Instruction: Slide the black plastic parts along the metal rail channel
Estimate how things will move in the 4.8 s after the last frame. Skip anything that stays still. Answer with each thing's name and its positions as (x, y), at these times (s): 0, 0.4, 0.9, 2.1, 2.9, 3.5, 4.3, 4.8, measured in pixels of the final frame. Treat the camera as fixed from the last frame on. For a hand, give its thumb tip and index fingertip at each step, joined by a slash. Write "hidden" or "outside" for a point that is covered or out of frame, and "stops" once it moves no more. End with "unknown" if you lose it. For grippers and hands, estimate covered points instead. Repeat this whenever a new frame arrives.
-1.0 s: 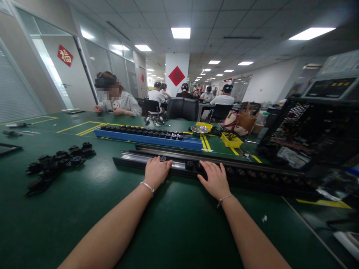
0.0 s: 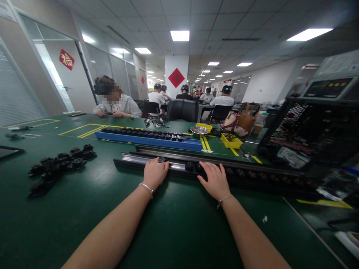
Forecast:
black plastic socket module: (162, 160) (161, 160) (159, 160) (156, 160) (153, 159) (152, 159) (148, 158) (147, 158)
left hand: (169, 163)/(165, 165) (168, 163)/(166, 165) (165, 162)/(163, 165) (162, 161)/(160, 165) (158, 160)/(156, 164) (158, 160)/(155, 164) (153, 159)/(152, 163) (151, 159)/(151, 163)

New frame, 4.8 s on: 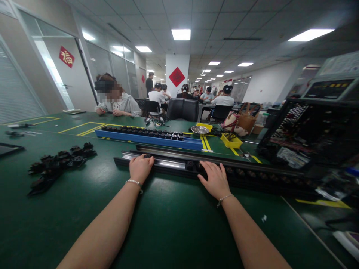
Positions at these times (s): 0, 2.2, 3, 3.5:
black plastic socket module: (147, 157) (132, 155) (129, 155) (129, 155)
left hand: (152, 158)/(152, 162) (137, 155)/(139, 157) (135, 155)/(135, 155) (133, 153)/(134, 155)

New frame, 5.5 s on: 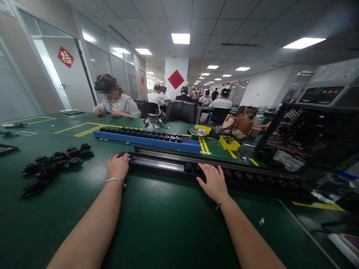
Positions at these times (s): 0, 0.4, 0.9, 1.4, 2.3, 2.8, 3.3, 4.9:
black plastic socket module: hidden (121, 155) (120, 156) (116, 155) (112, 154) (111, 151) (75, 151) hidden

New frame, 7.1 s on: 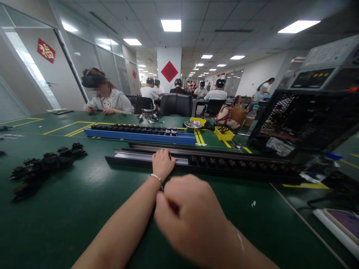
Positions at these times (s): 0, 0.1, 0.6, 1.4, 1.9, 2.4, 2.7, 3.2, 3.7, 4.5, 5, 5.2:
black plastic socket module: (168, 157) (167, 157) (163, 156) (161, 156) (160, 155) (159, 154) (158, 154) (157, 153) (155, 153) stops
left hand: (171, 158)/(170, 155) (170, 157)/(169, 155) (166, 157)/(165, 155) (164, 155)/(163, 155) (163, 155)/(162, 155) (161, 155)/(161, 152) (160, 155)/(160, 152) (159, 154)/(159, 151) (158, 154)/(158, 151) stops

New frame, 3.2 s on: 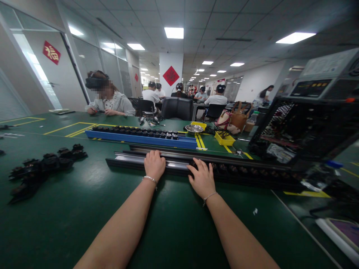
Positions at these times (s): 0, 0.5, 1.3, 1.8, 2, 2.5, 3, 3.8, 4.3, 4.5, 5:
black plastic socket module: (158, 157) (157, 156) (155, 156) (155, 156) (155, 156) (155, 156) (152, 157) stops
left hand: (160, 158)/(160, 155) (159, 157)/(159, 154) (157, 157)/(157, 154) (157, 157)/(157, 154) (157, 157)/(157, 154) (157, 157)/(156, 153) (157, 160)/(150, 158) stops

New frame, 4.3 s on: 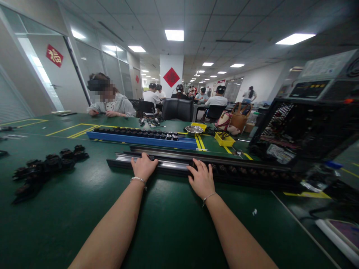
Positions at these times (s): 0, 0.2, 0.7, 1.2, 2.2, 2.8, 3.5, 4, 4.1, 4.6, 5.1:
black plastic socket module: (151, 158) (150, 158) (150, 158) (149, 157) (148, 157) (146, 157) (144, 157) stops
left hand: (156, 160)/(148, 158) (156, 160)/(148, 158) (155, 160)/(149, 158) (154, 159)/(148, 158) (152, 159)/(145, 157) (151, 159)/(144, 157) (150, 158)/(143, 157) (149, 158)/(141, 157) stops

